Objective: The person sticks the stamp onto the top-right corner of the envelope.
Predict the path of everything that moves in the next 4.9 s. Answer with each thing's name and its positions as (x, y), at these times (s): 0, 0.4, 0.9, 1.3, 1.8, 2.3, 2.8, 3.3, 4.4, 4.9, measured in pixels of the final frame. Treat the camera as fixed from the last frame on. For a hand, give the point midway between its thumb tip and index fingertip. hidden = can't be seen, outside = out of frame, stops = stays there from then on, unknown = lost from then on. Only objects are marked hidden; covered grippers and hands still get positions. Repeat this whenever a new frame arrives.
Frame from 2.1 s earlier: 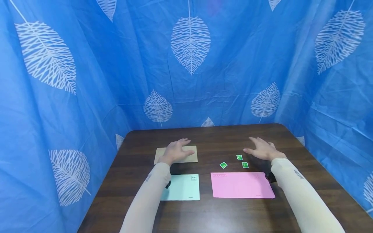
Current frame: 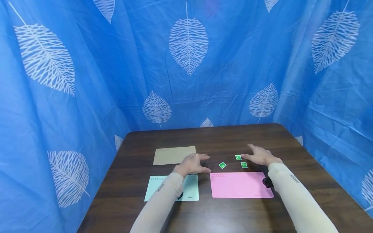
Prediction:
left hand: (212, 165) (212, 166) (214, 170) (215, 172) (216, 174) (218, 177) (221, 182) (222, 184) stops
right hand: (247, 151) (246, 152) (247, 154) (247, 155) (247, 156) (247, 158) (247, 160) (247, 163) stops

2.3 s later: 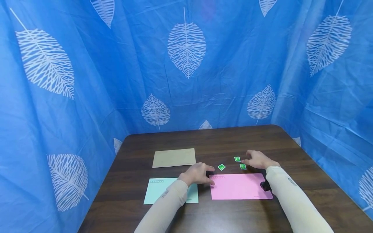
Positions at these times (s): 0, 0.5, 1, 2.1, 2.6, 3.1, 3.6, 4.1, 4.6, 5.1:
left hand: (217, 179) (220, 183) (221, 186) stops

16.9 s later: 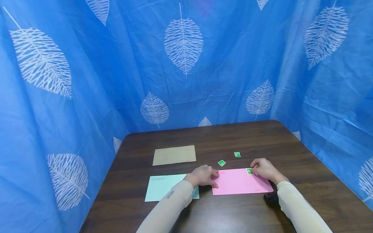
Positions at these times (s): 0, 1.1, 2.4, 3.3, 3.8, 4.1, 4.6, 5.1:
right hand: (254, 171) (254, 168) (248, 178) (249, 179) (249, 180) (249, 180) (249, 179) (248, 176)

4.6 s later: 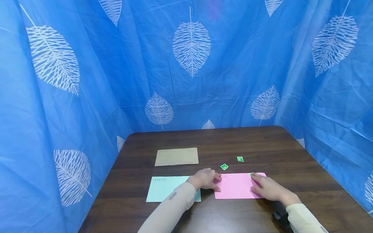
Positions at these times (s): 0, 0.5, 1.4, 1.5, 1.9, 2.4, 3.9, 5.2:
left hand: (223, 187) (223, 188) (223, 186) (223, 187) (221, 187) (218, 184) (202, 180) (185, 183)
right hand: (252, 183) (252, 180) (247, 177) (247, 178) (244, 175) (240, 174) (232, 171) (224, 171)

